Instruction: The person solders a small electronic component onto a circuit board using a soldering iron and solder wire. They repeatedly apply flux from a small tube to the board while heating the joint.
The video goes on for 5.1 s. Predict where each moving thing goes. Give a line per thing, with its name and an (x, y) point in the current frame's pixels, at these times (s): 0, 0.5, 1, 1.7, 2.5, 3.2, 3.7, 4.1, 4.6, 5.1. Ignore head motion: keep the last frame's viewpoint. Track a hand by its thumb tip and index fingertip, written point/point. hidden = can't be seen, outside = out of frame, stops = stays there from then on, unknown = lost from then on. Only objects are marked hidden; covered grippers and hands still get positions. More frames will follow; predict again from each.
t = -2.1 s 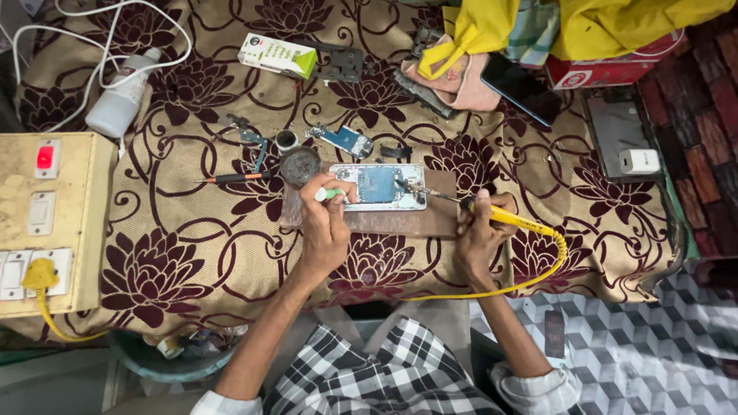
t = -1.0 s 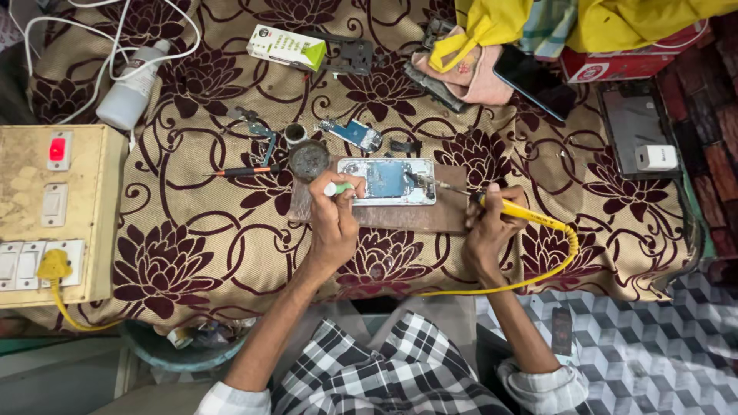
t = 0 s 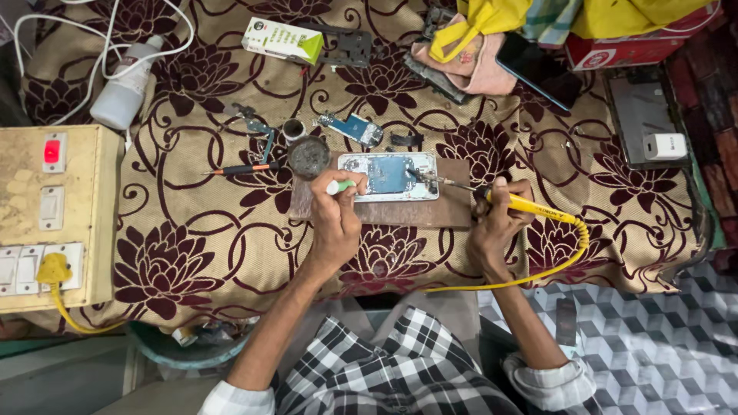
yellow soldering iron: (495, 197) (500, 202) (500, 202) (499, 202) (503, 200) (497, 205) (496, 206) (494, 207) (494, 213) (499, 213)
right hand: (500, 182)/(497, 198) (512, 187)/(508, 200) (506, 188)/(503, 199) (507, 185)/(503, 203) (508, 191)/(500, 197) (499, 191)/(497, 205) (503, 193)/(500, 206) (501, 194)/(498, 205) (498, 199)/(499, 210) (506, 199)/(502, 211)

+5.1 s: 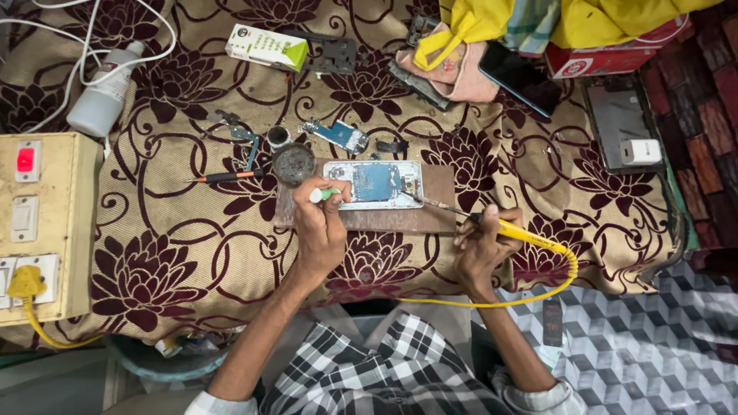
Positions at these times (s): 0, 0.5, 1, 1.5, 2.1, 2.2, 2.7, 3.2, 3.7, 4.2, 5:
yellow soldering iron: (487, 221) (482, 220) (480, 218) (479, 219) (482, 216) (480, 216) (478, 215) (473, 209) (479, 219) (479, 215) (484, 209)
right hand: (494, 208)/(489, 219) (488, 206)/(487, 216) (485, 205)/(483, 215) (484, 205)/(486, 212) (485, 204)/(484, 209) (483, 204)/(480, 209) (476, 202)/(478, 212) (470, 203)/(472, 204) (482, 203)/(482, 217) (482, 202)/(481, 211) (487, 206)/(491, 200)

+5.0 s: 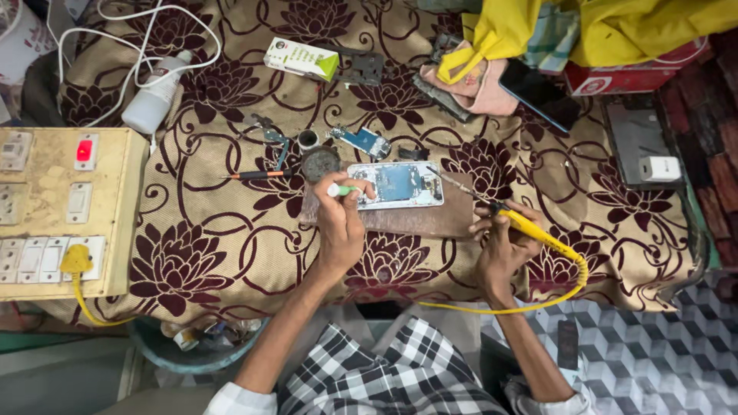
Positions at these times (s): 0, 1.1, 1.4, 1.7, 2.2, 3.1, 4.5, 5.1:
yellow soldering iron: (503, 214) (509, 221) (508, 218) (508, 218) (502, 182) (512, 221) (500, 226) (499, 213)
right hand: (506, 211)/(510, 207) (517, 210)/(510, 219) (512, 205)/(507, 214) (511, 202)/(512, 211) (493, 166)/(500, 180) (519, 209)/(511, 215) (507, 213)/(504, 221) (504, 201)/(501, 212)

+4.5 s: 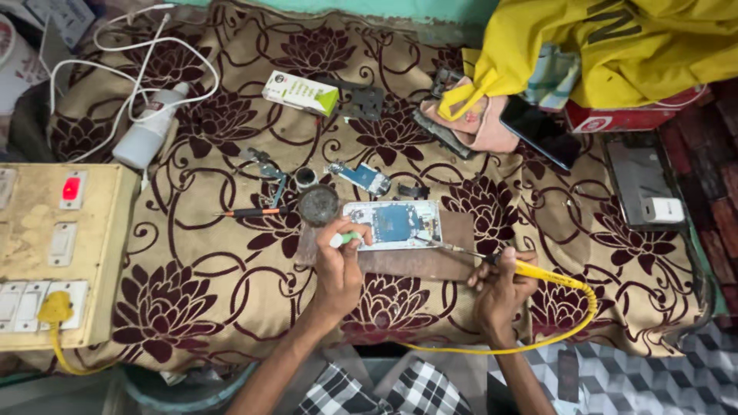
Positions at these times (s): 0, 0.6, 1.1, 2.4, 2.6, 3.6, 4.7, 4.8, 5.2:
yellow soldering iron: (505, 264) (503, 252) (512, 249) (473, 234) (478, 219) (521, 246) (511, 251) stops
opened white phone with blue circuit board: (392, 225) (389, 223) (392, 226) (392, 225) (393, 221) (406, 220) (399, 216) stops
right hand: (512, 251)/(509, 257) (508, 240)/(506, 249) (521, 234)/(517, 246) (486, 220)/(466, 214) (475, 225)/(464, 200) (518, 227)/(522, 241) (515, 232)/(517, 250) stops

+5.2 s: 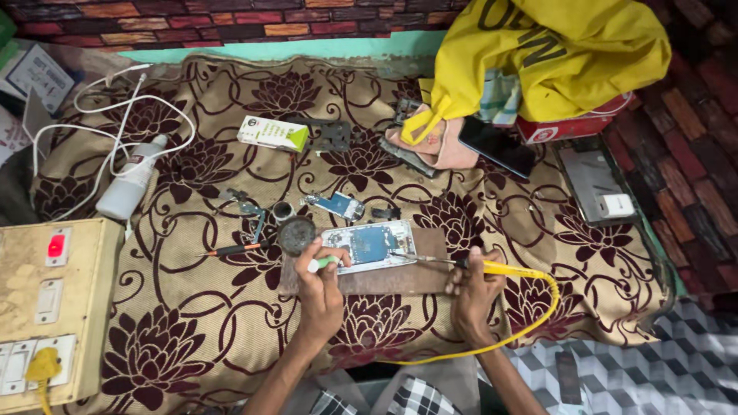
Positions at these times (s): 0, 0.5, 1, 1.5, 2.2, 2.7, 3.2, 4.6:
small green and white tool: (321, 263) (321, 265) (321, 264) (305, 258) (323, 261) (317, 256) stops
left hand: (330, 263)/(319, 242) (328, 265)/(320, 244) (331, 263)/(318, 240) (315, 258)/(304, 234) (326, 264)/(319, 237) (325, 260)/(313, 232) stops

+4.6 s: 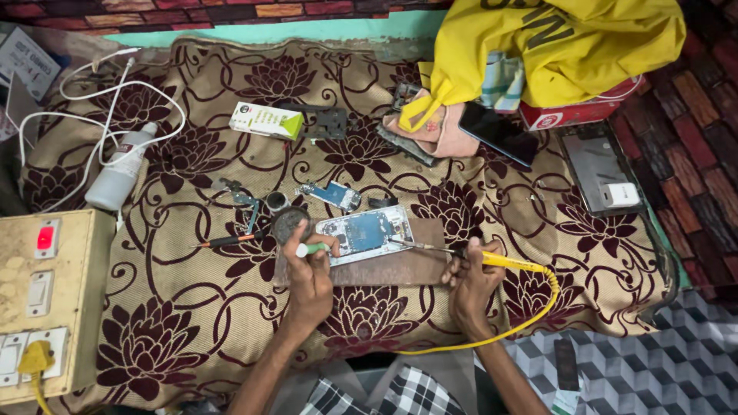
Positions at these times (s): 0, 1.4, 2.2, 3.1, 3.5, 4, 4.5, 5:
small green and white tool: (310, 248) (310, 244) (316, 249) (313, 247) (320, 248) (320, 247) (323, 250) (325, 256)
left hand: (316, 249)/(307, 223) (317, 247)/(305, 220) (322, 248)/(322, 227) (320, 248)/(314, 225) (327, 253)/(313, 222) (328, 249)/(316, 221) (329, 256)/(323, 232) (332, 256)/(330, 244)

